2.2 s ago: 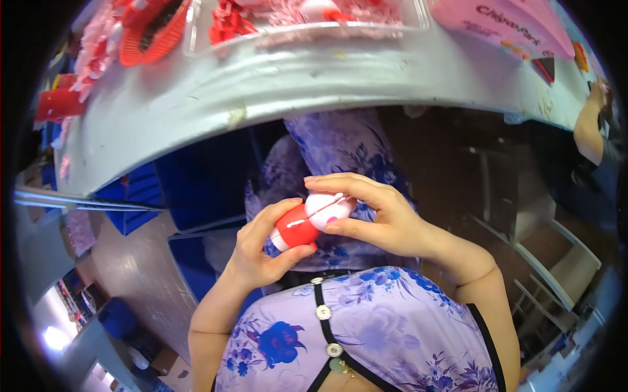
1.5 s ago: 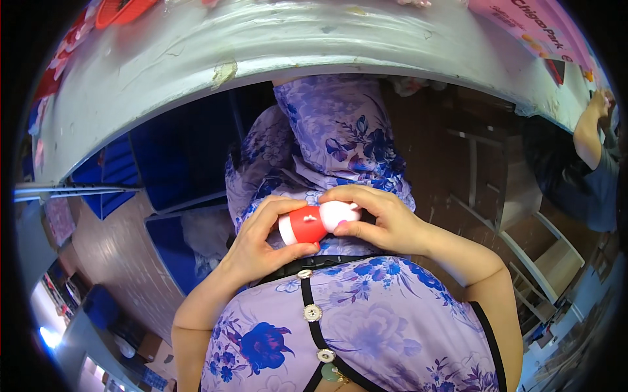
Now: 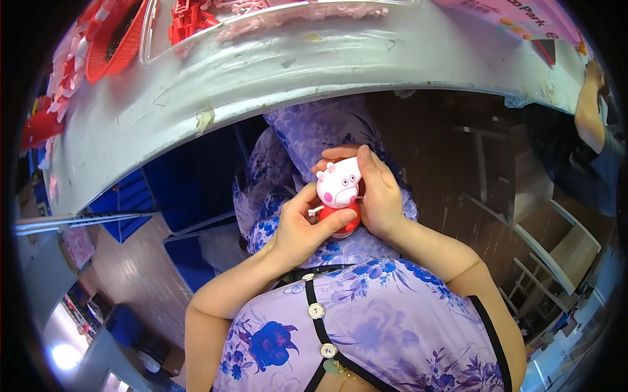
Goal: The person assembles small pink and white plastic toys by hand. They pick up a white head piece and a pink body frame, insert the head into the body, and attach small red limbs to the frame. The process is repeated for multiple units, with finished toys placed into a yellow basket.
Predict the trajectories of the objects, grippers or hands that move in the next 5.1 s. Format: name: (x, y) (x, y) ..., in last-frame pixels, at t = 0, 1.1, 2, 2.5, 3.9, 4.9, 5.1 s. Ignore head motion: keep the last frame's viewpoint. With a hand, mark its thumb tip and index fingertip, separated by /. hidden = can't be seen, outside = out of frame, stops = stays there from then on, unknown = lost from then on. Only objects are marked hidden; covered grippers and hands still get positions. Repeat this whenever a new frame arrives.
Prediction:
assembled pink and red pig toy: (339, 196) (338, 194) (324, 222) (309, 215) (322, 207) hidden hidden
left hand: (351, 215)/(342, 188) (349, 224)/(342, 186) (339, 245)/(321, 201) (329, 247)/(315, 192) (300, 218)/(304, 191) unknown
right hand: (365, 145)/(326, 153) (351, 164)/(327, 162) (332, 193)/(312, 195) (333, 243)/(324, 181) (340, 231)/(338, 192) (348, 171)/(348, 161) (363, 163)/(364, 151)

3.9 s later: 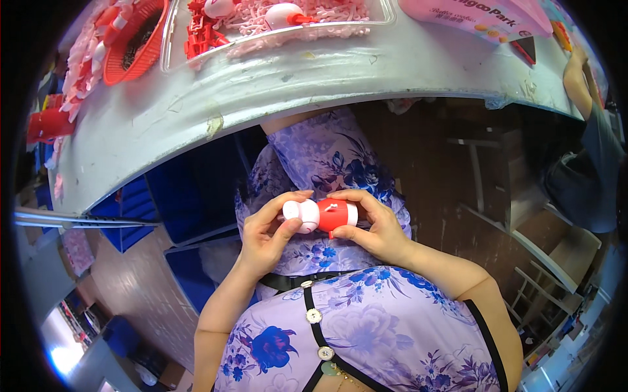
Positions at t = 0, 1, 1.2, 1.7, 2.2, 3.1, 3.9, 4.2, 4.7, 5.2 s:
pink and red pig body frame: hidden outside outside outside outside outside outside outside outside (320, 49)
pink and red pig shell half: hidden hidden hidden hidden outside outside outside outside (105, 9) (105, 9)
right hand: (336, 234)/(335, 198) (343, 178)/(343, 167) (356, 169)/(357, 158) (516, 102)/(531, 98) (518, 40)/(523, 32) (405, 111)/(421, 95) (363, 69)/(370, 47) (356, 73)/(363, 54) (361, 69)/(366, 57) (360, 122)/(390, 66)

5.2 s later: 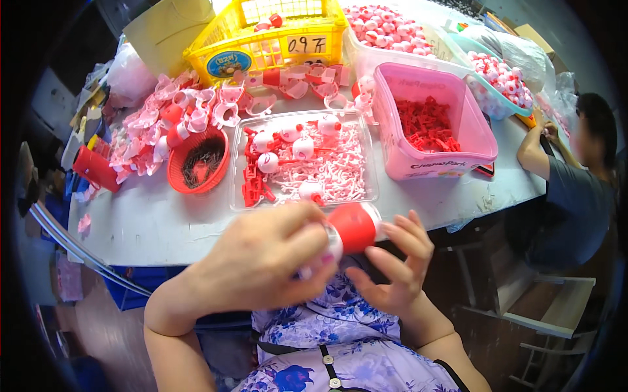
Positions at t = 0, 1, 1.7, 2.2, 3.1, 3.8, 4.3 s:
pink and red pig body frame: (339, 233) (339, 261) (330, 264) (333, 244) (336, 239) (349, 245) (359, 241)
small red plastic clip: hidden hidden (258, 185) (307, 232) (335, 249) (348, 257) (356, 251)
white ball head with red stem: (311, 192) (311, 192) (311, 192) (311, 192) (311, 192) (310, 188) (280, 181)
left hand: (324, 263)/(310, 253) (263, 196)/(264, 177) (261, 198)/(263, 181) (301, 239)/(306, 217) (324, 261)/(335, 251) (318, 194)/(314, 174) (288, 198)/(289, 168)
right hand: (356, 264)/(370, 244) (353, 271)/(323, 253) (346, 273)/(317, 259) (356, 247)/(317, 239) (360, 240)/(327, 222) (373, 250)/(332, 244) (380, 247)/(343, 236)

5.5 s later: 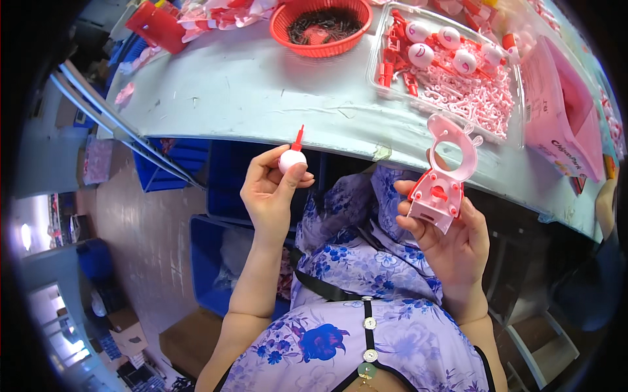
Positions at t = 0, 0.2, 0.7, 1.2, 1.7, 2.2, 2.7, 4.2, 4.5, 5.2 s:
pink and red pig body frame: (444, 176) (453, 182) (446, 178) (452, 189) (430, 188) (418, 200) (414, 200) (418, 210) (419, 208) (424, 196)
small red plastic clip: (439, 192) (447, 198) (440, 194) (446, 204) (426, 203) (417, 213) (414, 215) (415, 229) (417, 226) (422, 213)
white ball head with red stem: (292, 162) (289, 166) (285, 165) (279, 164) (282, 158) (340, 170) (395, 184) (417, 192) (421, 191) (422, 181)
left hand: (297, 165)/(284, 147) (299, 174)/(281, 152) (291, 170)/(279, 156) (292, 171)/(274, 149) (269, 156)/(276, 143) (350, 191)/(331, 139) (395, 214)/(401, 157) (406, 209)/(418, 180) (414, 212)/(422, 184) unknown
right hand: (468, 196)/(428, 160) (477, 205)/(438, 164) (471, 197)/(427, 164) (478, 204)/(430, 184) (459, 203)/(413, 169) (439, 213)/(406, 182) (441, 215)/(401, 179) (447, 227)/(399, 201) (450, 225)/(401, 196) (452, 214)/(406, 189)

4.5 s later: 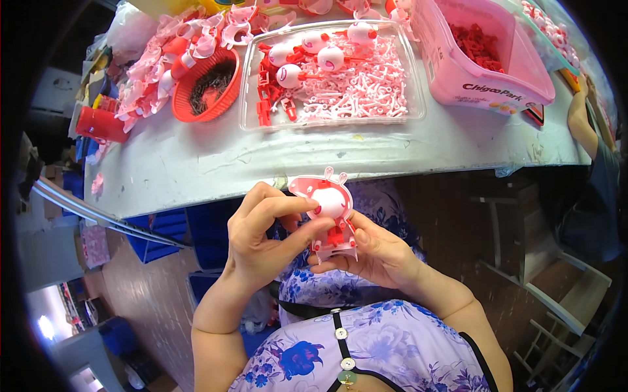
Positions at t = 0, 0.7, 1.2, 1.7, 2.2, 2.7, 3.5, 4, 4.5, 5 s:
pink and red pig body frame: (333, 219) (335, 206) (338, 203) (364, 189) (372, 176) (369, 172) (359, 168) (362, 167) (362, 170) (370, 169)
small red plastic clip: (336, 236) (337, 223) (340, 219) (364, 206) (372, 193) (370, 188) hidden hidden hidden hidden
white ball head with red stem: (329, 203) (332, 192) (336, 187) (364, 171) (372, 158) (371, 152) (358, 148) (363, 146) (363, 149) (372, 148)
small pale pink toy arm: hidden hidden hidden hidden (334, 92) (353, 115) (386, 177) (391, 176) (391, 181) (397, 180)
right hand: (362, 227)/(319, 212) (364, 215)/(322, 204) (365, 212)/(325, 199) (395, 199)/(351, 183) (402, 188)/(357, 172) (399, 183)/(358, 169) (388, 180)/(346, 165) (393, 182)/(350, 165) (399, 188)/(353, 168) (408, 184)/(359, 168)

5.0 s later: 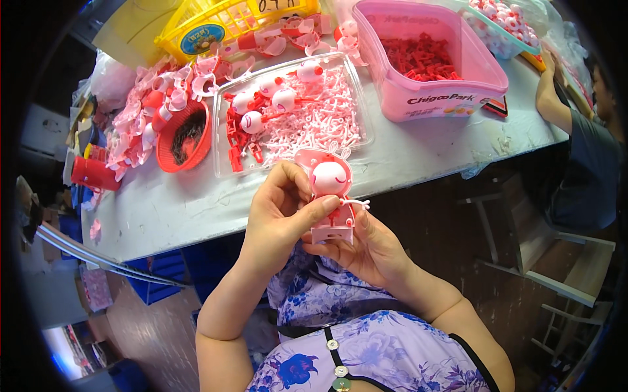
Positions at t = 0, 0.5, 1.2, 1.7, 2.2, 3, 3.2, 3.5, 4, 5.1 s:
pink and red pig body frame: (331, 197) (357, 189) (352, 186) (348, 185) (336, 192) (330, 197) (329, 198) (327, 199) (332, 202) (357, 192)
small red plastic clip: hidden (358, 203) (353, 199) (348, 200) (338, 205) (331, 212) (330, 212) (329, 213) (333, 219) hidden
white ball head with red stem: (330, 178) (357, 170) (350, 167) (347, 167) (334, 169) (326, 175) (325, 176) (324, 179) (332, 181) (360, 173)
small pale pink toy arm: (357, 203) (382, 193) (377, 190) (373, 189) (363, 189) (357, 196) (355, 197) (353, 197) (361, 206) (382, 202)
small pale pink toy arm: hidden hidden hidden (281, 149) (314, 192) (310, 200) (309, 200) (307, 202) (312, 206) (331, 192)
left hand: (331, 196)/(303, 188) (310, 138)/(306, 124) (286, 147)/(290, 134) (276, 152)/(276, 144) (293, 204)/(303, 188) (288, 213)/(300, 204) (287, 222)/(299, 204) (286, 230)/(296, 204) (289, 227)/(300, 206) (184, 125)/(184, 120)
right hand: (366, 206)/(322, 197) (390, 194)/(345, 191) (383, 191)/(338, 188) (379, 191)/(334, 189) (372, 192)/(324, 189) (367, 197)/(316, 199) unknown

